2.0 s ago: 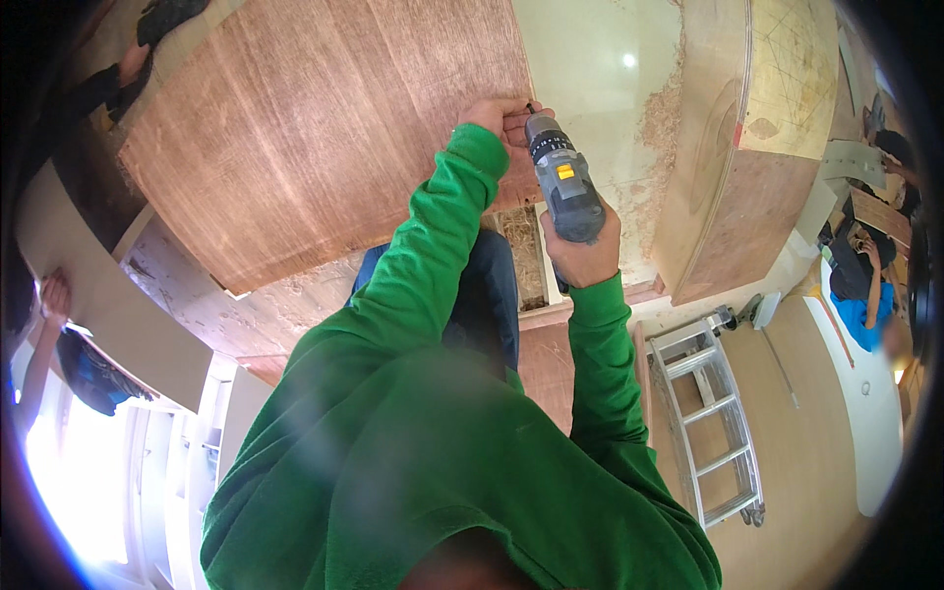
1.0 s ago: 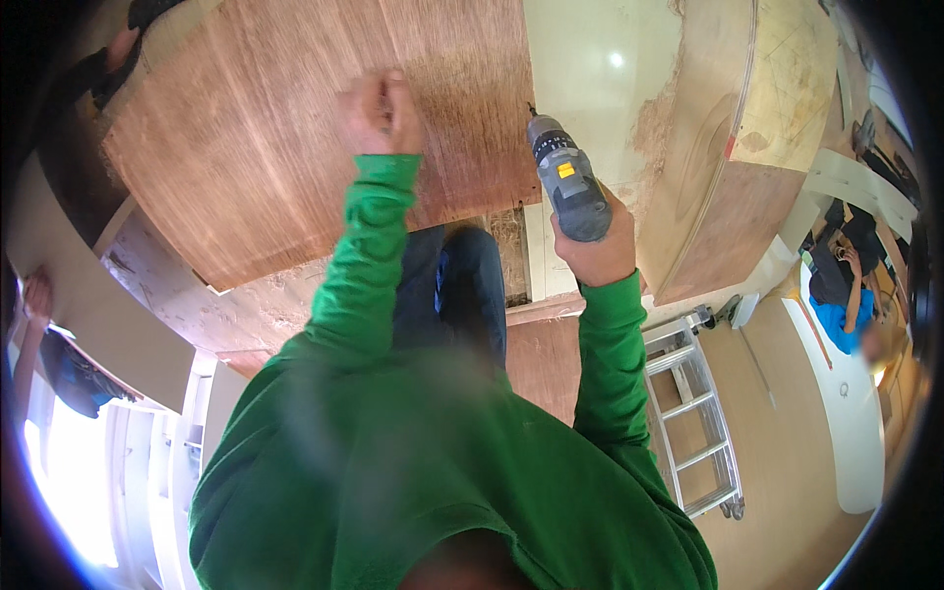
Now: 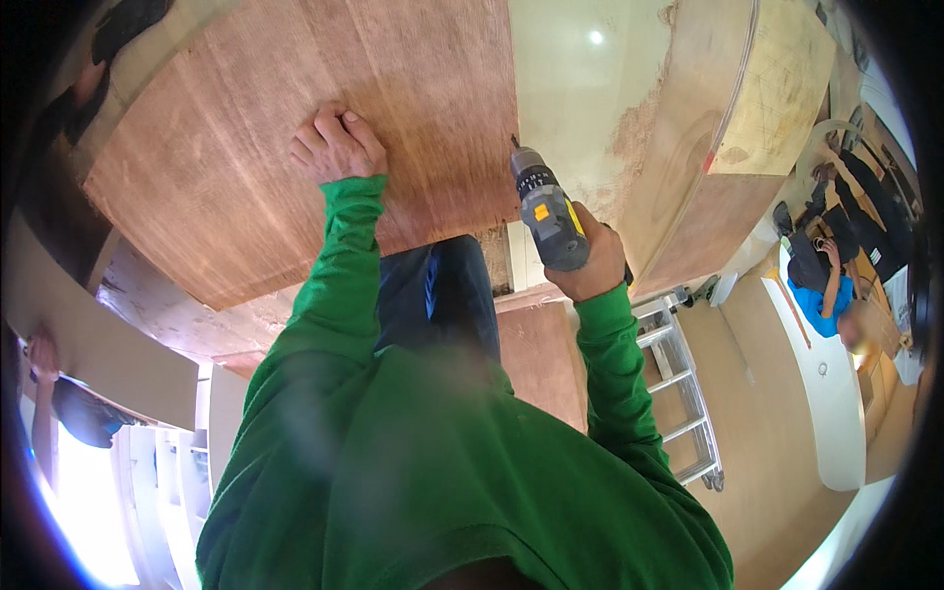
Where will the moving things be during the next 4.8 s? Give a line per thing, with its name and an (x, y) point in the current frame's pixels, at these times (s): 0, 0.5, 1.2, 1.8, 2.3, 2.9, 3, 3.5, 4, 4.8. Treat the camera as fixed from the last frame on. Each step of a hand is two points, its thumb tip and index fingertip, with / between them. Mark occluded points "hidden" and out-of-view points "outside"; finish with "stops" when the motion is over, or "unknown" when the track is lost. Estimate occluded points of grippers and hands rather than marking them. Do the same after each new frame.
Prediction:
gray and yellow cordless drill: (550, 218) (523, 222) (489, 230) (508, 294) (489, 294) (487, 276) (484, 273) (484, 260) (479, 266) (480, 269)
left hand: (351, 113)/(340, 107) (345, 121)/(333, 117) (337, 113)/(318, 116) (469, 110)/(504, 100) (470, 60)/(486, 67) (505, 30)/(515, 21) (503, 38)/(508, 26) (519, 121)/(514, 104) (503, 137)/(505, 116) (549, 123)/(543, 95)
right hand: (549, 251)/(561, 212) (512, 251)/(542, 223) (503, 243)/(518, 226) (497, 303)/(521, 283) (474, 308)/(493, 293) (476, 281)/(493, 271) (471, 277)/(487, 268) (480, 259)/(495, 251) (477, 262)/(488, 252) (479, 266)/(486, 255)

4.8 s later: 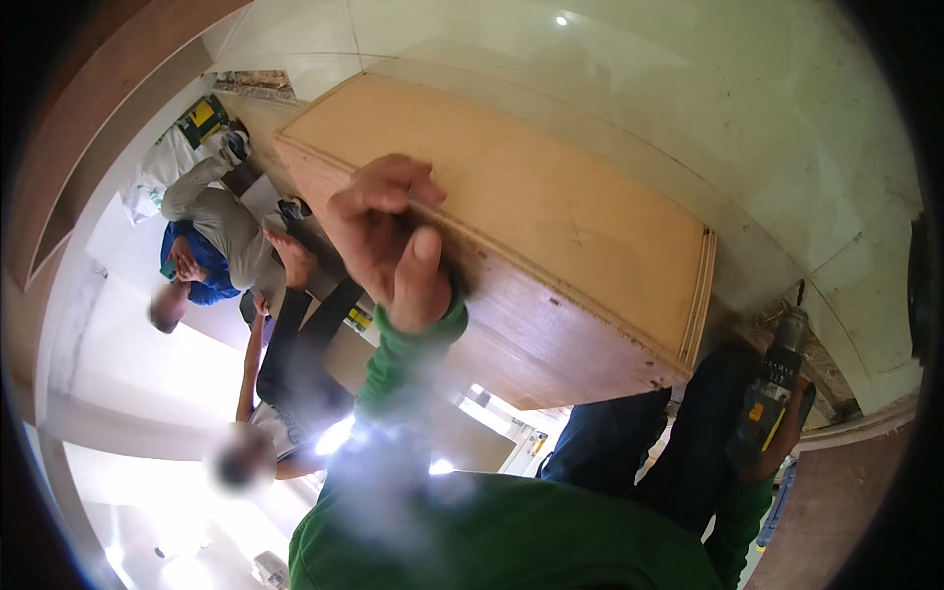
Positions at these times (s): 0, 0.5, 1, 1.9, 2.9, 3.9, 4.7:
gray and yellow cordless drill: (764, 407) (833, 278) (846, 322) (810, 404) (818, 394) (809, 402) (619, 475)
left hand: (437, 244)/(422, 195) (505, 157)/(427, 131) (522, 384)/(515, 380) (553, 342)/(549, 339) (547, 386)/(550, 387) (539, 409)/(544, 407) (484, 290)/(501, 294)
right hand: (761, 402)/(782, 379) (811, 302)/(828, 279) (827, 332)/(828, 332) (791, 413)/(811, 396) (798, 400)/(815, 383) (789, 407)/(807, 390) (600, 484)/(610, 453)

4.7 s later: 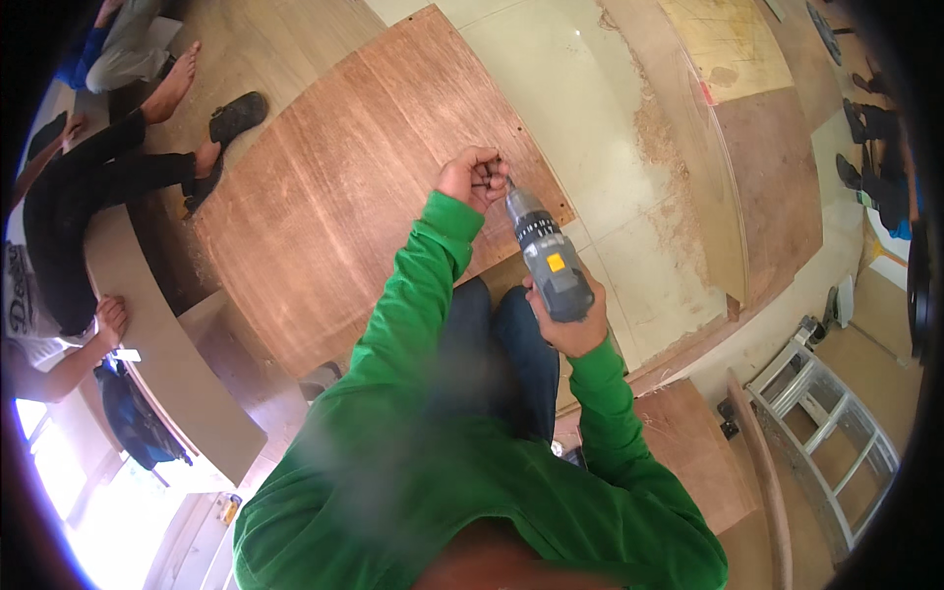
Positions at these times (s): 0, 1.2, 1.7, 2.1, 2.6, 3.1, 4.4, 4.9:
gray and yellow cordless drill: (555, 268) (523, 143) (507, 38) (489, 17) (489, 3) outside outside (482, 1)
small black screw: (499, 162) (478, 96) (467, 68) (458, 47) (447, 23) (446, 24) (438, 31) (438, 31)
left hand: (487, 153)/(495, 159) (473, 93)/(483, 95) (461, 37)/(472, 33) (469, 38)/(480, 38) (446, 36)/(440, 28) (457, 29)/(451, 28) (449, 48)/(434, 35) (445, 45)/(432, 39)
right hand: (529, 299)/(542, 260) (514, 172)/(519, 143) (491, 65)/(497, 68) (479, 46)/(484, 49) (479, 35)/(483, 36) (473, 20)/(479, 21) (483, 26)/(489, 27) (490, 26)/(493, 28)

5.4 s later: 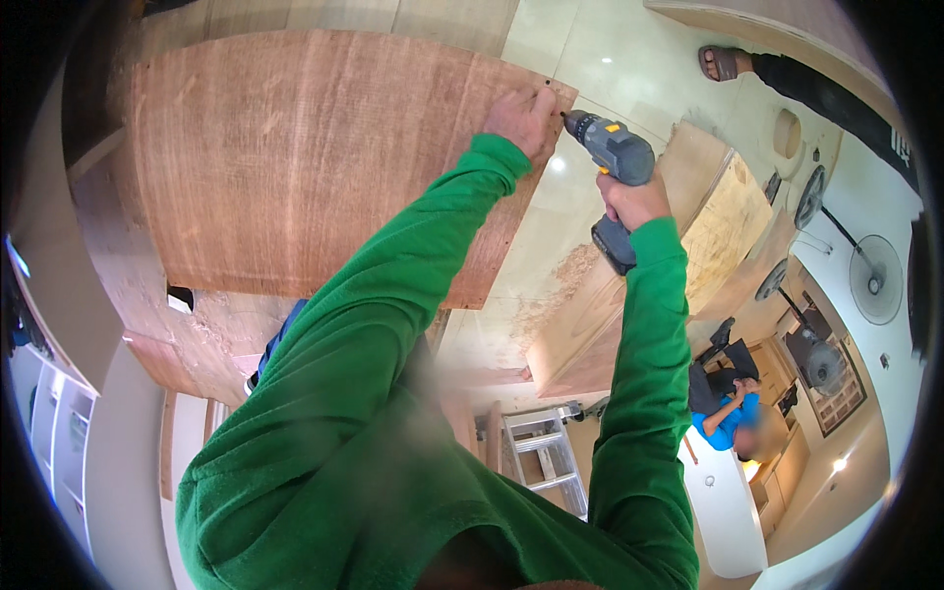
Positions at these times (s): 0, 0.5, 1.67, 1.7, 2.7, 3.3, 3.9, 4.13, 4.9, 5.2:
gray and yellow cordless drill: (617, 152) (592, 196) (491, 337) (490, 337) (496, 321) (499, 308) (535, 267) (547, 247) (549, 233) (554, 237)
small black screw: hidden hidden hidden hidden (507, 260) (513, 254) (532, 205) (539, 188) (538, 181) (538, 179)
left hand: (550, 121)/(551, 108) (553, 110)/(552, 93) (471, 225)/(472, 222) (468, 227)/(471, 223) (493, 222)/(499, 227) (502, 220)/(506, 226) (524, 178)/(533, 183) (530, 169)/(538, 172) (521, 159)/(532, 164) (526, 158)/(532, 167)
right hand: (601, 177)/(602, 176) (561, 217)/(565, 200) (463, 345)/(472, 334) (462, 344)/(471, 335) (464, 331)/(472, 323) (469, 322)/(483, 308) (514, 285)/(520, 276) (525, 265)/(529, 261) (525, 256)/(530, 251) (527, 254)/(532, 250)

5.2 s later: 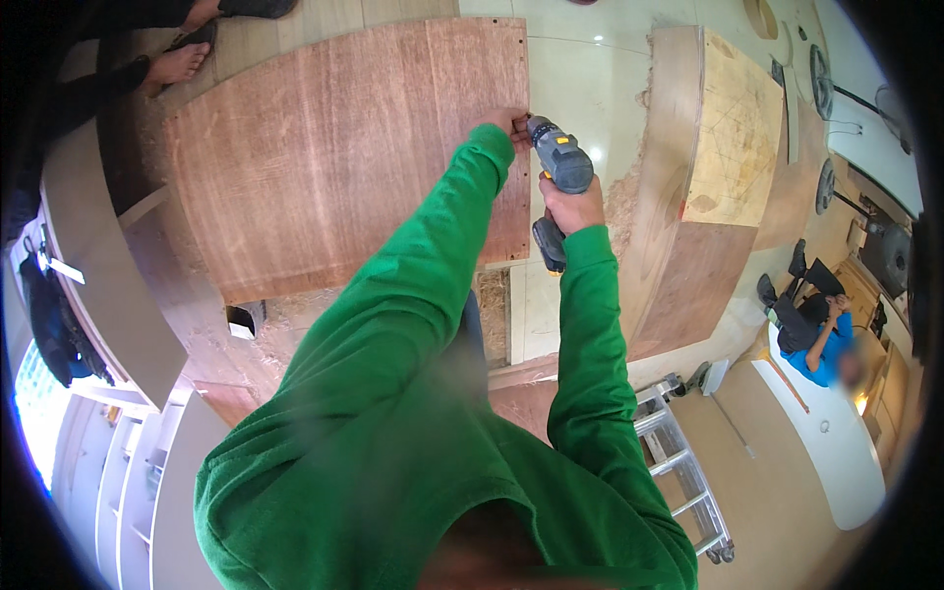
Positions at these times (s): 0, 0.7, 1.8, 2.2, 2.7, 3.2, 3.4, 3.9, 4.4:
gray and yellow cordless drill: (562, 158) (557, 158) (572, 150) (579, 139) (579, 137) (580, 143) (577, 141) (566, 134) (554, 316)
left hand: (517, 108)/(526, 114) (522, 106)/(531, 111) (521, 105)/(531, 110) (519, 119)/(526, 127) (432, 125)/(423, 120) (434, 131)/(428, 117) (435, 132)/(430, 118) (436, 126)/(426, 123) (449, 125)/(475, 102)
right hand: (542, 181)/(548, 180) (537, 183)/(545, 180) (550, 172)/(551, 174) (558, 165)/(560, 168) (564, 165)/(568, 165) (568, 168)/(574, 168) (571, 164)/(578, 161) (593, 151)/(581, 128) (528, 327)/(535, 312)

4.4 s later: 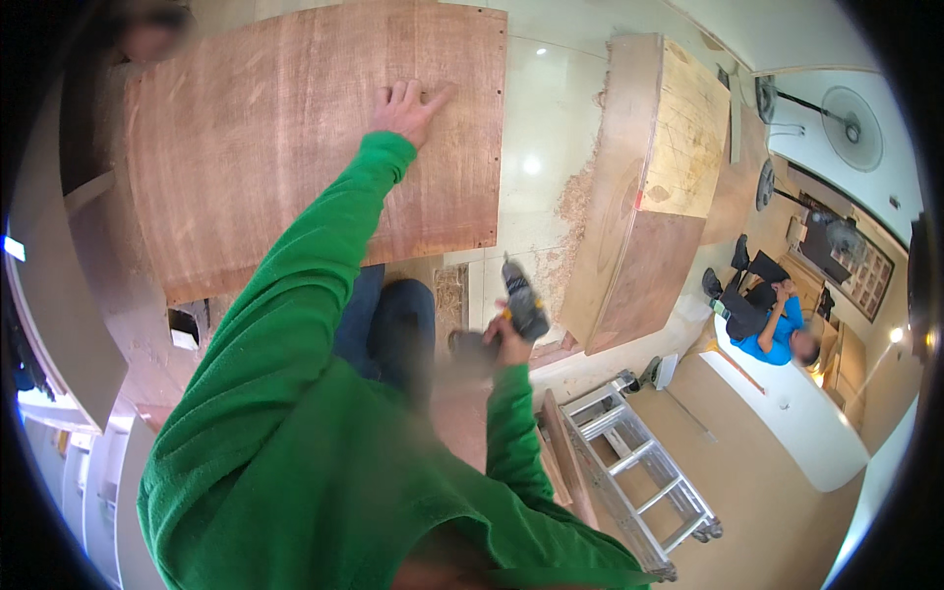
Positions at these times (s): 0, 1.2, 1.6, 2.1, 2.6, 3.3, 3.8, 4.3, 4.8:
gray and yellow cordless drill: (522, 305) (433, 349) (425, 354) (429, 347) (429, 343) (416, 332) (409, 352) (409, 350) (428, 336)
reddish plywood box: (310, 147) (320, 109) (330, 101) (374, 78) (387, 67) (420, 68) stops
left hand: (419, 110)/(448, 88) (177, 238)/(169, 238) (203, 233)/(196, 241) (266, 202)/(264, 220) (334, 173)/(335, 191) (417, 189)/(411, 173) (520, 122)/(518, 103) (575, 81)/(562, 72) (362, 244)/(361, 238)
right hand: (497, 318)/(503, 302) (415, 358)/(422, 351) (408, 359)/(410, 354) (412, 354)/(416, 347) (412, 349)/(416, 341) (403, 341)/(417, 331) (396, 355)/(410, 345) (397, 356)/(408, 348) (412, 346)/(429, 336)

